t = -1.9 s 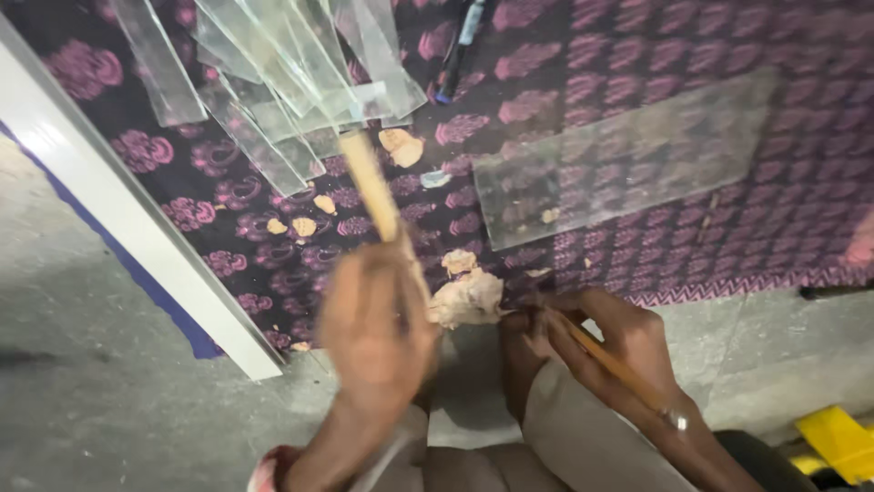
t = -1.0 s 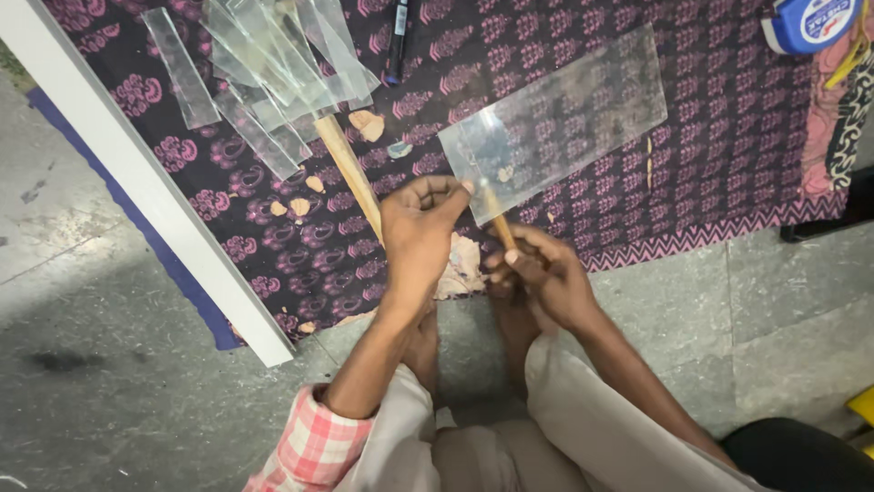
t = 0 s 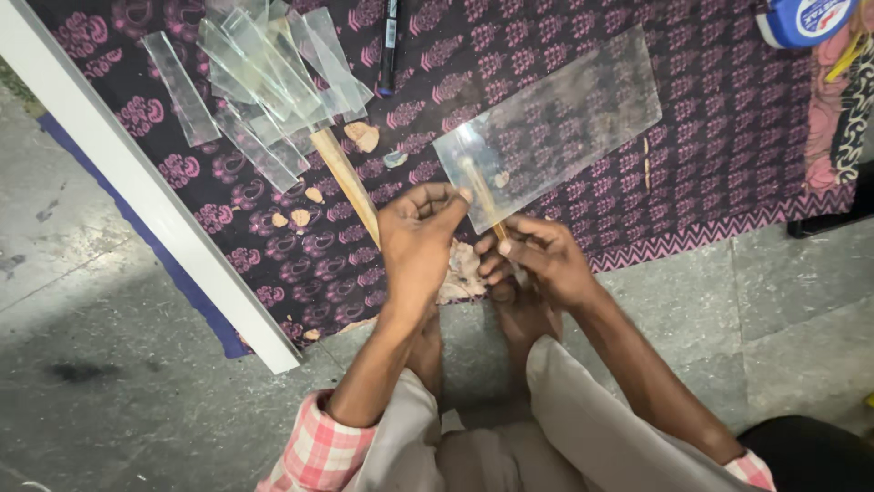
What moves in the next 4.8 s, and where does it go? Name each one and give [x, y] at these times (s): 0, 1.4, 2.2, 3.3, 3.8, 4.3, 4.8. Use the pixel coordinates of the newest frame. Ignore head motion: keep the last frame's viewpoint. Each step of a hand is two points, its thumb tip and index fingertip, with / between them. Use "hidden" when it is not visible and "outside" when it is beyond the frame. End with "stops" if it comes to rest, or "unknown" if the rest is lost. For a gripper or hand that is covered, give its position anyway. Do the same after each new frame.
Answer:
wooden straightedge: [352, 195] [352, 195] [352, 195] [455, 179] [452, 125] [460, 138] [448, 135]
yellow-handled glass cutter: [494, 219] [509, 250] [514, 258] [545, 214] [528, 187] [510, 193] [499, 195]
narrow glass strip: hidden [455, 174] [260, 85] hidden hidden hidden hidden
left hand: [462, 193]/[462, 196] [456, 190]/[456, 186] [255, 101]/[257, 106] [464, 178]/[442, 184] [454, 177]/[426, 156] [478, 179]/[425, 108] [494, 193]/[445, 122]
right hand: [502, 241]/[485, 236] [522, 278]/[504, 257] [524, 280]/[507, 262] [519, 251]/[530, 234] [490, 227]/[515, 196] [492, 228]/[516, 197] [491, 218]/[507, 196]

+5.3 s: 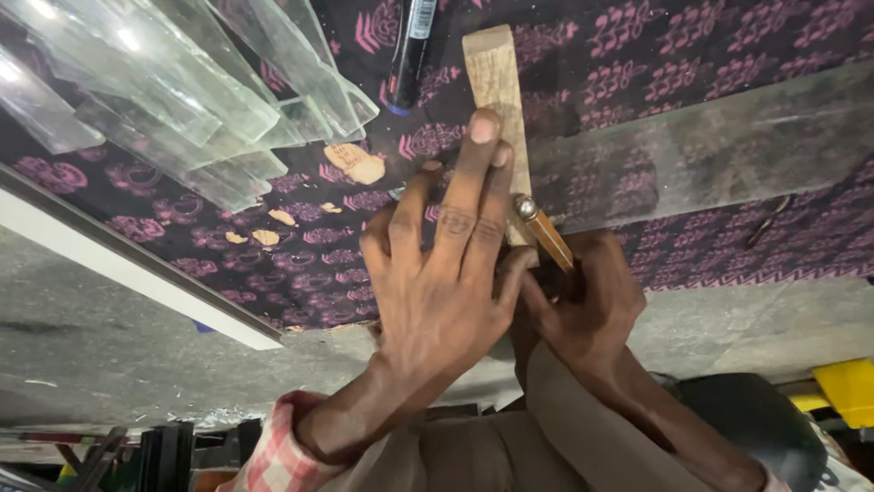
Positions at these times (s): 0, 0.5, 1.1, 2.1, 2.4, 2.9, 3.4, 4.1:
wooden straightedge: [503, 137] [498, 147] [510, 130] [508, 114] [500, 113] [506, 107] stops
yellow-handled glass cutter: [549, 239] [597, 276] [659, 363] [602, 344] [582, 318] [556, 314] [565, 306] [572, 308]
left hand: [530, 251]/[496, 161] [525, 250]/[490, 153] [503, 223]/[505, 159] [477, 195]/[507, 135] [494, 208]/[505, 146] [492, 226]/[517, 147] [502, 225]/[519, 145] [522, 214]/[518, 138]
right hand: [517, 260]/[553, 253] [573, 298]/[597, 296] [591, 308]/[607, 285] [553, 263]/[555, 234] [532, 228]/[547, 190] [522, 204]/[532, 175] [528, 190]/[533, 165] [526, 191]/[531, 159]

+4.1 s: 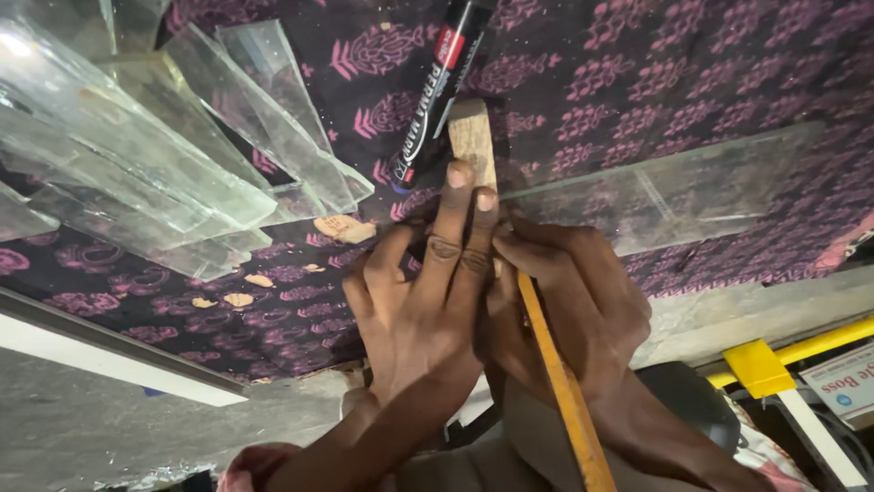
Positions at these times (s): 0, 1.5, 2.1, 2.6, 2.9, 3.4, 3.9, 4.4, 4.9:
wooden straightedge: [479, 171] [484, 167] [483, 234] [418, 270] [396, 267] [384, 314] stops
yellow-handled glass cutter: [557, 372] [580, 366] [561, 390] [539, 405] [528, 332] [488, 309] [501, 297] [499, 278] [505, 259]
rectangular glass sheet: [649, 195] [649, 195] [649, 195] [649, 195] [649, 195] [622, 221] stops
left hand: [490, 265]/[483, 196] [486, 238]/[482, 180] [450, 308]/[420, 226] [459, 337]/[465, 317] [482, 303]/[443, 282] [481, 327]/[475, 325] [481, 327]/[478, 323] [487, 345]/[488, 337] [489, 345]/[488, 337]
right hand: [500, 254]/[505, 229] [523, 288]/[523, 276] [532, 346]/[533, 323] [514, 356]/[521, 342] [490, 361]/[497, 345] [499, 351]/[489, 327] [510, 335]/[502, 293] [509, 325]/[502, 279] [517, 303]/[498, 284]

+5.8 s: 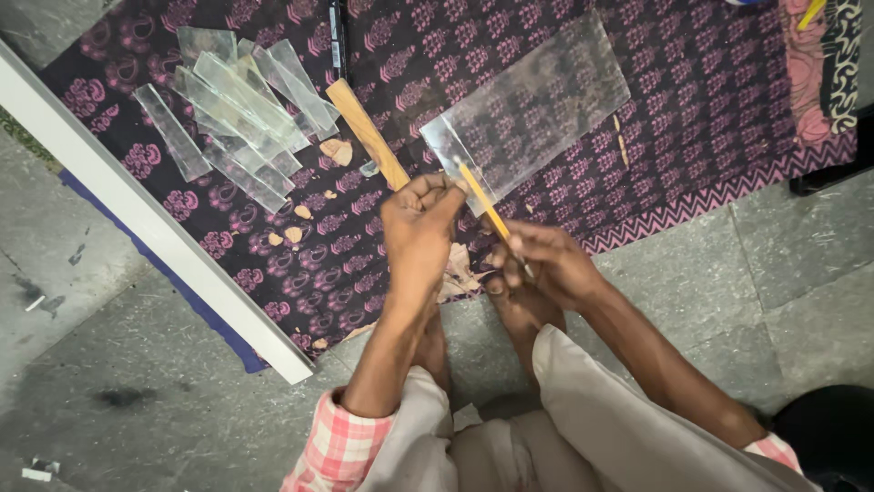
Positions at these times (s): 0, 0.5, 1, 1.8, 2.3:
yellow-handled glass cutter: [493, 216] [510, 226] [511, 236] [498, 241] [489, 244]
narrow glass strip: hidden [456, 164] [454, 164] [402, 143] [240, 117]
left hand: [461, 185]/[463, 184] [459, 183]/[461, 185] [459, 181]/[459, 182] [401, 170]/[405, 168] [254, 125]/[261, 132]
right hand: [518, 240]/[493, 229] [533, 254]/[505, 238] [531, 258]/[501, 248] [524, 268]/[504, 254] [516, 268]/[498, 255]

